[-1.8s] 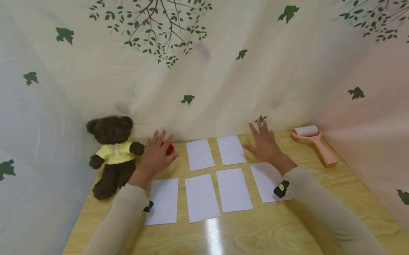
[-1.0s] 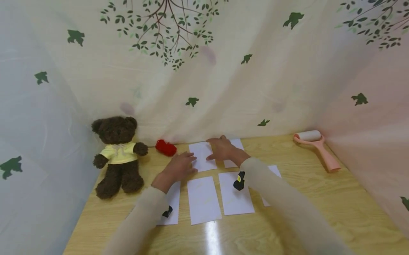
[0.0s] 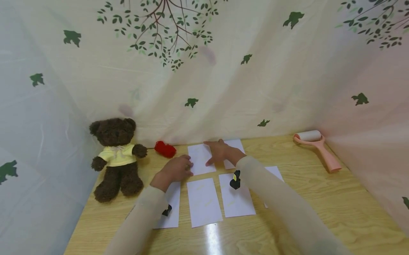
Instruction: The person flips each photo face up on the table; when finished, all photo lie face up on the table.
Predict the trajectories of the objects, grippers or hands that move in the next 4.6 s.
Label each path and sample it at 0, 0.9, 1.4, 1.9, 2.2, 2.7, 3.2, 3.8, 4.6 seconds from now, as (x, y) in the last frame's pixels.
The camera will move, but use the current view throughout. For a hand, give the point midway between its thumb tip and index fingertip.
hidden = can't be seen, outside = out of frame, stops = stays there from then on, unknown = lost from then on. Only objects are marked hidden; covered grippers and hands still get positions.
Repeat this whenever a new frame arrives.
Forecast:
left hand: (193, 170) (193, 170) (200, 161) (200, 153) (194, 154) (187, 168) (192, 161) (229, 162) (228, 166)
right hand: (205, 153) (205, 142) (204, 135) (203, 129) (201, 143) (198, 159) (219, 145) (237, 143) (238, 144)

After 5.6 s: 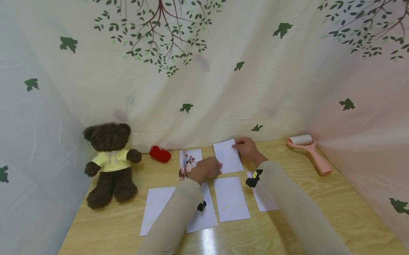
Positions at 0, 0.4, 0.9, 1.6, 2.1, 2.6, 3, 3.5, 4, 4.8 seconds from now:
left hand: (222, 172) (224, 166) (234, 158) (217, 160) (203, 168) (161, 200) (150, 215) (151, 218) (151, 219) (150, 224)
right hand: (234, 145) (235, 143) (231, 140) (224, 156) (223, 157) (193, 189) (176, 198) (172, 197) (171, 198) (169, 186)

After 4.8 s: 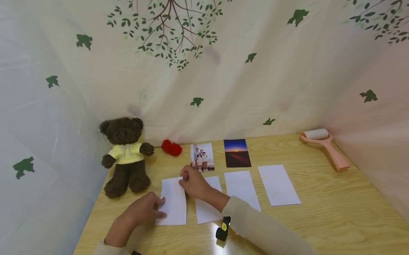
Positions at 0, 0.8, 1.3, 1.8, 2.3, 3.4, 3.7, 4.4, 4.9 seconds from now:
left hand: (163, 214) (178, 203) (161, 201) (155, 210) (182, 201) (201, 210) (202, 210) (211, 193) (199, 195)
right hand: (180, 179) (177, 176) (173, 199) (176, 208) (205, 186) (214, 184) (216, 177) (211, 170) (209, 181)

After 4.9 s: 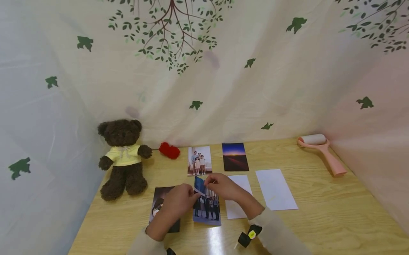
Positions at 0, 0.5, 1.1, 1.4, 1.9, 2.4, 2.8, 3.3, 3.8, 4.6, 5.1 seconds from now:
left hand: (196, 198) (192, 203) (218, 200) (229, 207) (229, 207) (229, 207) (236, 201) (236, 194) (225, 201) (224, 200) (252, 200)
right hand: (206, 185) (210, 186) (247, 178) (247, 180) (246, 180) (244, 176) (243, 172) (236, 168) (234, 184) (238, 181) (274, 170)

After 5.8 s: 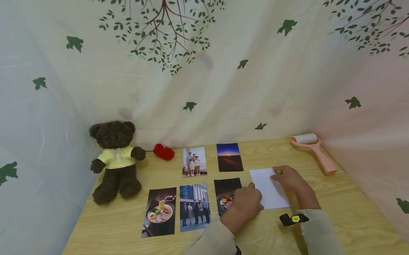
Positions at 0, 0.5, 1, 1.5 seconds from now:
left hand: (262, 204) (260, 206) (267, 201) (262, 192)
right hand: (273, 172) (275, 171) (270, 165) (258, 167)

